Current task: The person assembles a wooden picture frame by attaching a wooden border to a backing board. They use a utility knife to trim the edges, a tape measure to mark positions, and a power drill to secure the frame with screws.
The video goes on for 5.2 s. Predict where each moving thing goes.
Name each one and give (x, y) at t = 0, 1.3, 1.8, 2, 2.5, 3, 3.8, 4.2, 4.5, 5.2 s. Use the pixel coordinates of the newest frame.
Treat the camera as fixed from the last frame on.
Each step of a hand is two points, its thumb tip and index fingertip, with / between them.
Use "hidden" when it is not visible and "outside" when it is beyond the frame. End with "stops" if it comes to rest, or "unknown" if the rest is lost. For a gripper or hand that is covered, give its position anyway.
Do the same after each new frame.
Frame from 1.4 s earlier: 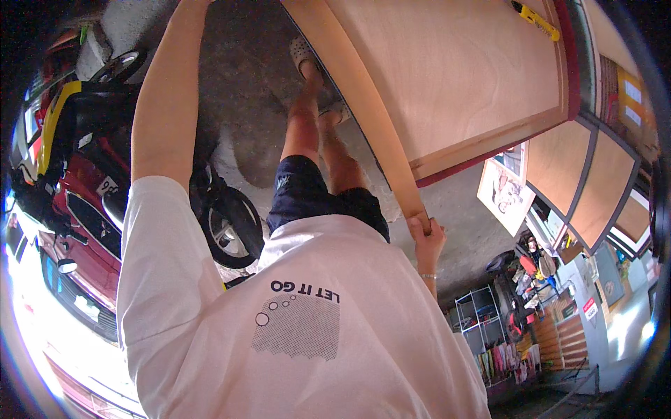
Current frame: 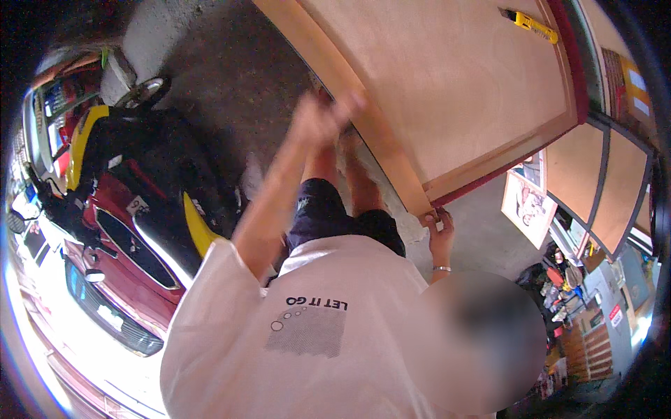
roll of brown tape: (433, 219) (433, 209) (433, 209) (433, 209) (433, 209) (439, 223) (463, 60) (450, 27) stops
yellow utility knife: (532, 25) (419, 237) (407, 210) (407, 210) (363, 240) (429, 236) (450, 189) (415, 226) (432, 211) (380, 12)
left hand: (362, 98)/(347, 94) (249, 50)/(252, 23) (347, 181)/(374, 178) (348, 179)/(375, 177) (345, 172)/(375, 174) (344, 165)/(370, 169) (439, 68)/(442, 48) (362, 149)/(392, 130) (316, 129)/(343, 99) (201, 105)/(205, 99)
right hand: (426, 216)/(433, 212) (412, 233)/(423, 232) (399, 209)/(415, 208) (398, 209)/(415, 208) (357, 237)/(374, 235) (421, 237)/(439, 232) (443, 177)/(457, 184) (402, 206)/(417, 218) (415, 190)/(436, 206) (372, 34)/(400, 20)

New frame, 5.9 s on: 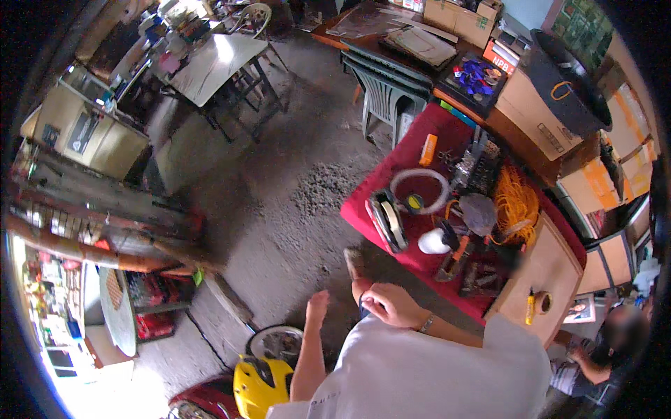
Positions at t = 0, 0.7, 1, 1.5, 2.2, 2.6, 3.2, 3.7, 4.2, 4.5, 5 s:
stack of folded embroidered cloth: (421, 44) (421, 44) (433, 53) (433, 57) (437, 21) (413, 189) outside outside outside outside outside
left hand: (326, 296)/(325, 293) (370, 62)/(369, 61) (415, 54)/(404, 47) (416, 52)/(408, 50) (406, 27)/(408, 19) (350, 150)/(377, 158) outside unknown
right hand: (366, 305)/(367, 300) (344, 200)/(348, 199) (335, 197)/(337, 198) (331, 141)/(335, 145) (367, 87)/(384, 104) (364, 206)/(386, 226) outside outside outside outside outside

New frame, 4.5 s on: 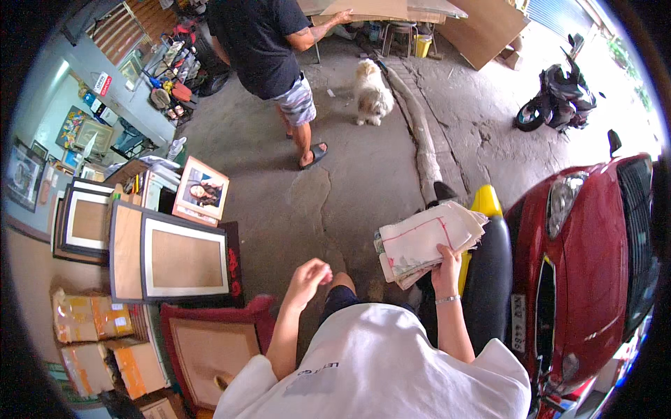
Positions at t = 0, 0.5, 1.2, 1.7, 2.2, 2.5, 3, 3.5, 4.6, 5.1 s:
yellow utility knife: (239, 389) (239, 389) (239, 389) (239, 389) (239, 389) (239, 389) (239, 389) (239, 389) (251, 394) (284, 413)
stack of folded embroidered cloth: (430, 242) (405, 138) (410, 76) outside outside hidden hidden hidden hidden hidden
left hand: (327, 267)/(328, 273) (295, 173)/(298, 180) (297, 128)/(298, 134) (301, 121)/(302, 127) (320, 140)/(326, 146) (340, 171)/(349, 177) (374, 255)/(375, 251) (400, 319)/(401, 317) (281, 414)/(288, 418) (282, 413)/(287, 417)
right hand: (439, 248)/(447, 236) (411, 133)/(420, 129) (409, 73)/(416, 74) outside (357, 89)/(355, 93) (365, 113)/(366, 117) (323, 167)/(322, 169) (268, 348)/(265, 344) (260, 397)/(252, 393) (292, 415)/(279, 408)

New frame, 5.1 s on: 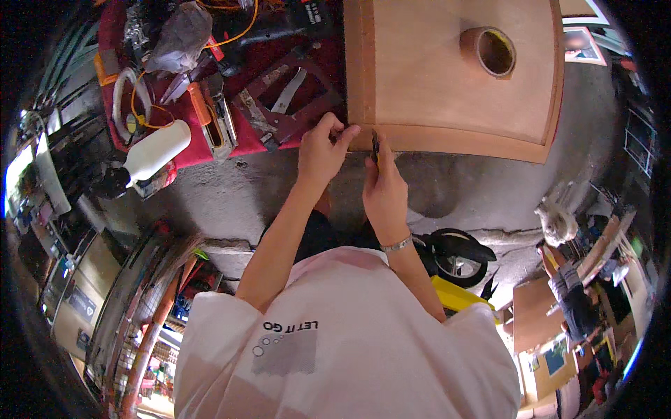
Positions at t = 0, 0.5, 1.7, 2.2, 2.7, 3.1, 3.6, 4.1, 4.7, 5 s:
yellow utility knife: (375, 147) (370, 141) (542, 172) (565, 147) (530, 154) (530, 170) (551, 116) stops
left hand: (356, 126)/(339, 131) (356, 127)/(343, 133) (441, 186)/(453, 149) (511, 180)/(523, 154) (523, 147)/(522, 139) (524, 146)/(522, 140) (474, 198)/(476, 194) (394, 178)/(386, 179) (365, 185)/(360, 185) (339, 185)/(337, 186)
right hand: (370, 163)/(384, 135) (361, 158)/(380, 128) (524, 147)/(548, 171) (547, 139)/(569, 143) (529, 165)/(540, 148) (526, 178)/(540, 162) (549, 143)/(557, 126) (532, 169)/(536, 154) (519, 167)/(522, 151) (452, 165)/(451, 142)

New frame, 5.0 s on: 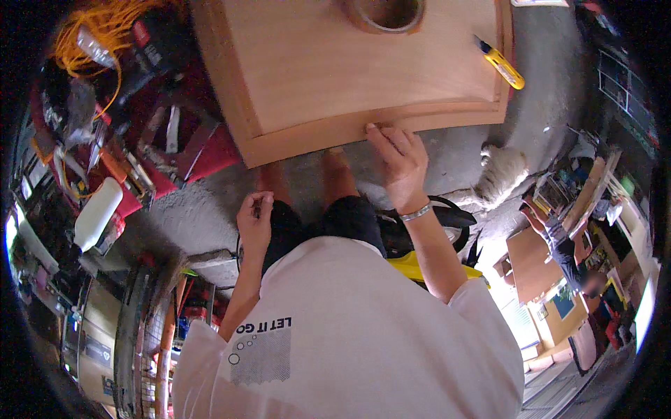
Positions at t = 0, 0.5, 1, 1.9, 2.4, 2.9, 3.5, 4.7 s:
left hand: (269, 196)/(269, 196) (245, 194)/(244, 193) (250, 160)/(248, 165) (241, 170)/(241, 188) (273, 134)/(272, 105) (286, 129)/(296, 73) (351, 116)/(363, 64) (459, 100)/(473, 64)
right hand: (381, 152)/(372, 127) (279, 171)/(266, 152) (373, 137)/(370, 129) (410, 128)/(409, 119) (274, 167)/(273, 147) (437, 123)/(426, 118) (427, 118)/(418, 114) (505, 114)/(510, 113)

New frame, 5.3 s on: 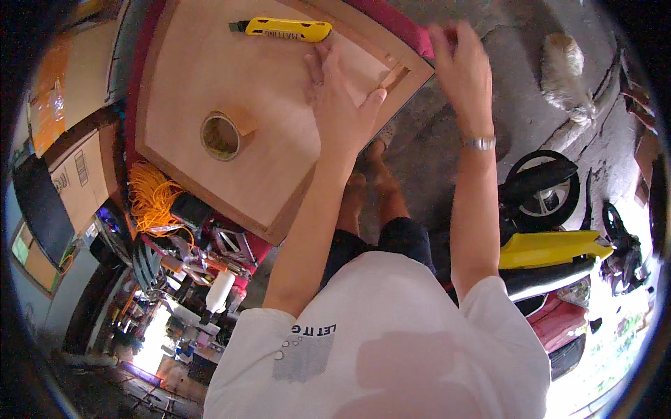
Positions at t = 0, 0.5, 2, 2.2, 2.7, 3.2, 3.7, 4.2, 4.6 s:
left hand: (384, 92)/(339, 47) (406, 72)/(341, 12) (401, 65)/(342, 3) (404, 69)/(343, 5) (405, 67)/(346, 3) (402, 68)/(346, 2) (403, 63)/(350, 1) (399, 71)/(347, 5) (385, 84)/(349, 16)
right hand: (424, 24)/(433, 23) (425, 69)/(432, 69) (434, 59)/(437, 51) (439, 57)/(442, 49) (451, 69)/(455, 65) (474, 125)/(475, 133) (459, 135)/(464, 139) (460, 140)/(461, 138) (467, 140)/(468, 134)

